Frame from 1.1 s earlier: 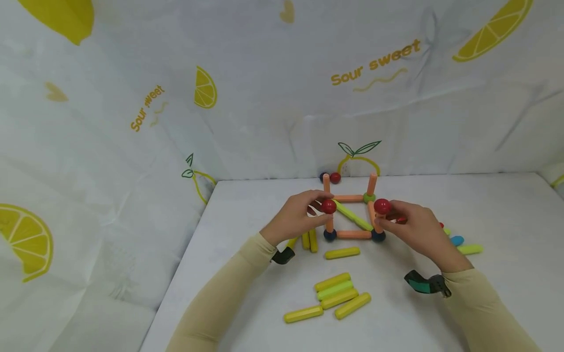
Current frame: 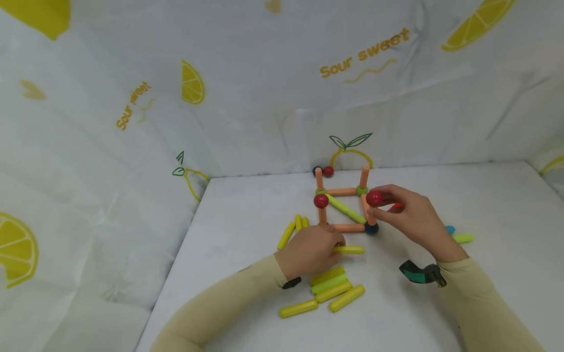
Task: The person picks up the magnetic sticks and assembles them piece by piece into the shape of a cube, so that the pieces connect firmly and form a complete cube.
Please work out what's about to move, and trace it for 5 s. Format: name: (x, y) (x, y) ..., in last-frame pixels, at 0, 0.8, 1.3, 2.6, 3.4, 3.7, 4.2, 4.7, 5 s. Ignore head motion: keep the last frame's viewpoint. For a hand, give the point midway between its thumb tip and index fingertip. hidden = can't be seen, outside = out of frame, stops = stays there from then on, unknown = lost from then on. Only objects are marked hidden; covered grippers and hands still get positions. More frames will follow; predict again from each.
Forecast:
long yellow magnetic stick: (349, 250) (349, 197) stops
long yellow magnetic stick: (286, 236) (286, 236) (286, 236) (286, 236) (288, 234) (307, 242) (316, 246) (320, 234) (322, 231)
short light green magnetic stick: (463, 238) (463, 238) (463, 238) (463, 238) (446, 248) (380, 247) (346, 246) stops
left hand: (350, 249) (352, 203) (350, 203) (294, 222) (297, 238) (316, 246) (327, 249) (329, 237) (332, 233)
right hand: (378, 202) (379, 200) (380, 200) (432, 207) (449, 252) (382, 250) (348, 249) (347, 243) (345, 243)

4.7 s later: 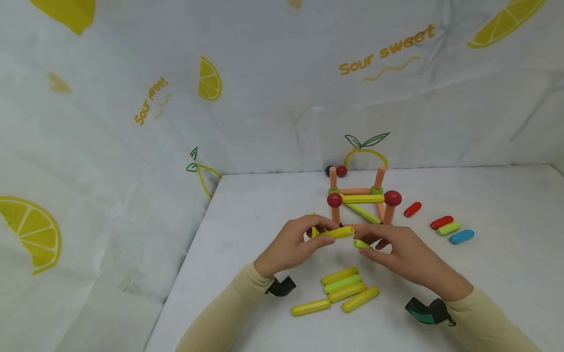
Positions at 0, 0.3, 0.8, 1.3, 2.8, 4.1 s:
red magnetic ball: (334, 199) (334, 199) (334, 199) (334, 199) (334, 199) (331, 169)
red magnetic ball: (393, 198) (393, 198) (393, 198) (393, 198) (393, 198) (341, 206)
long yellow magnetic stick: (363, 198) (363, 198) (363, 198) (363, 198) (363, 198) (335, 186)
long yellow magnetic stick: (336, 234) (338, 231) (352, 228) (356, 215) (354, 213) (333, 209)
short light green magnetic stick: (362, 244) (360, 245) (373, 242) (380, 231) (375, 224) hidden
left hand: (344, 238) (347, 234) (368, 235) (372, 220) (355, 233) (331, 199)
right hand: (362, 244) (361, 244) (373, 243) (402, 223) (406, 217) (398, 227)

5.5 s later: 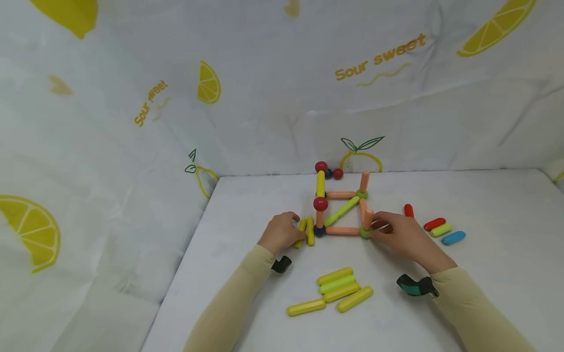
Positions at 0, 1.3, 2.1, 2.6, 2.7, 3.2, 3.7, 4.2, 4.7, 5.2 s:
red magnetic ball: (321, 167) (321, 167) (321, 167) (318, 167) (316, 167) (309, 169) stops
red magnetic ball: (321, 203) (321, 203) (321, 203) (319, 204) (316, 205) (305, 206) stops
red magnetic ball: (337, 174) (337, 174) (337, 174) (337, 174) (337, 174) (337, 174) (340, 179) (371, 177) (355, 208) (359, 209)
long yellow magnetic stick: (321, 184) (321, 184) (321, 184) (318, 184) (315, 184) (306, 183) stops
long yellow magnetic stick: (301, 232) (300, 230) (300, 230) (300, 230) (300, 230) (300, 230) (300, 230) (266, 243) (271, 224) (344, 206)
left hand: (308, 230) (338, 287) (324, 259) (320, 233) (316, 234) (315, 237) (292, 228) (272, 243) (280, 227) (348, 209)
right hand: (377, 231) (441, 240) (396, 207) (368, 197) (366, 196) (361, 177) (346, 179) (374, 179) (361, 210) (363, 211)

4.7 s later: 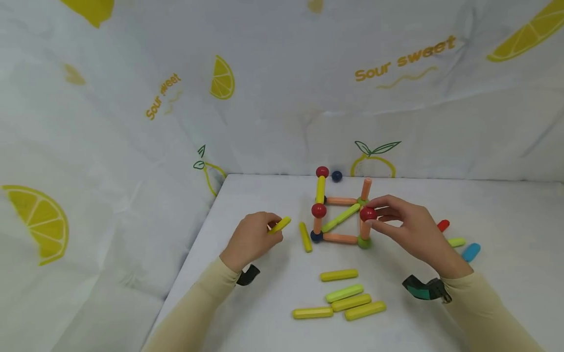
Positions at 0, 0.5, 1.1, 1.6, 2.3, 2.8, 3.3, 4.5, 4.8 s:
long yellow magnetic stick: (280, 226) (358, 212) (352, 209) (348, 212) (343, 211) stops
long light green magnetic stick: (345, 293) (345, 293) (345, 293) (345, 293) (345, 293) (348, 291) (351, 292) (340, 251) (339, 238)
short light green magnetic stick: (455, 242) (455, 242) (455, 242) (455, 242) (452, 242) (451, 242) (432, 244) (369, 258) (362, 253)
left hand: (289, 230) (362, 216) (359, 211) (356, 211) (310, 236) (351, 290) (349, 300) (351, 253) (355, 243)
right hand: (375, 217) (376, 218) (378, 217) (378, 215) (420, 220) (462, 248) (442, 250) (372, 261) (368, 258)

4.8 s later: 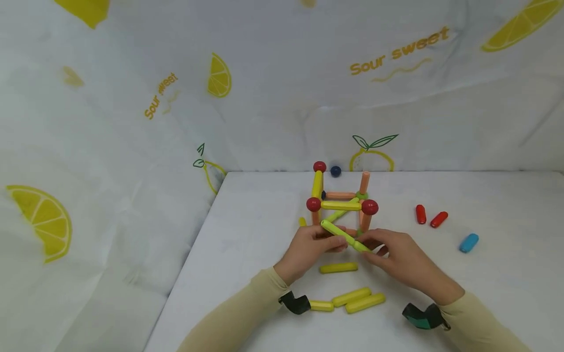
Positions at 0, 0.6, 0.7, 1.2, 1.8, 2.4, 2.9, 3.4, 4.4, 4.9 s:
red magnetic ball: (319, 167) (319, 167) (319, 167) (319, 167) (319, 167) (319, 167) (350, 160) (359, 168) stops
red magnetic ball: (314, 203) (314, 203) (314, 203) (314, 203) (314, 203) (314, 203) (315, 184) (310, 167) stops
red magnetic ball: (369, 207) (369, 207) (369, 207) (369, 207) (369, 207) (369, 207) (354, 214) (309, 206) stops
dark blue magnetic ball: (336, 171) (336, 171) (336, 171) (336, 171) (336, 171) (336, 171) (336, 171) (336, 171) (336, 174) (353, 184)
long yellow magnetic stick: (317, 184) (317, 184) (317, 184) (317, 184) (317, 184) (317, 184) (333, 172) (334, 168) stops
long yellow magnetic stick: (341, 205) (341, 205) (341, 205) (341, 205) (341, 205) (341, 205) (333, 199) (310, 185) stops
long yellow magnetic stick: (302, 222) (302, 222) (302, 222) (302, 222) (302, 222) (302, 222) (302, 222) (302, 222) (297, 229) (300, 235)
long light green magnetic stick: (337, 232) (332, 219) (332, 219) (330, 218) (330, 217) (330, 217) (331, 211) hidden hidden hidden
short light green magnetic stick: (360, 246) (354, 235) (354, 234) (351, 231) (350, 227) (349, 227) (344, 229) hidden hidden hidden
left hand: (352, 237) (346, 223) (346, 222) (343, 220) (343, 225) (319, 225) (320, 206) (311, 204) (307, 245) (309, 247)
right hand: (367, 252) (369, 232) (369, 234) (368, 236) (367, 236) (377, 195) (392, 215) (377, 231) (349, 175) (365, 173)

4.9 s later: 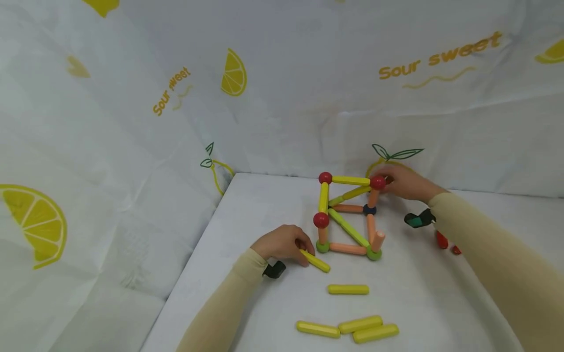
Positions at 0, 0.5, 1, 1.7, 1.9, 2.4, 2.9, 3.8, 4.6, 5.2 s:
dark blue magnetic ball: (369, 200) (397, 220) (380, 229) (381, 225) stops
long yellow magnetic stick: (316, 261) (316, 265) (316, 262) (356, 230) (357, 226) (353, 222) stops
long yellow magnetic stick: (348, 289) (348, 289) (348, 289) (348, 289) (348, 289) (348, 289) (348, 289) (353, 288) (347, 285) (349, 263)
short blue magnetic stick: (500, 278) (500, 278) (500, 278) (500, 278) (500, 278) (500, 278) (500, 278) hidden (499, 279) (399, 269)
left hand: (316, 261) (316, 263) (317, 261) (354, 230) (362, 222) (355, 222) (353, 223) (359, 289) (354, 289) (360, 265)
right hand: (381, 186) (405, 222) (389, 231) (389, 229) (391, 228) (390, 228) (389, 228) (444, 243) (500, 282) (396, 271)

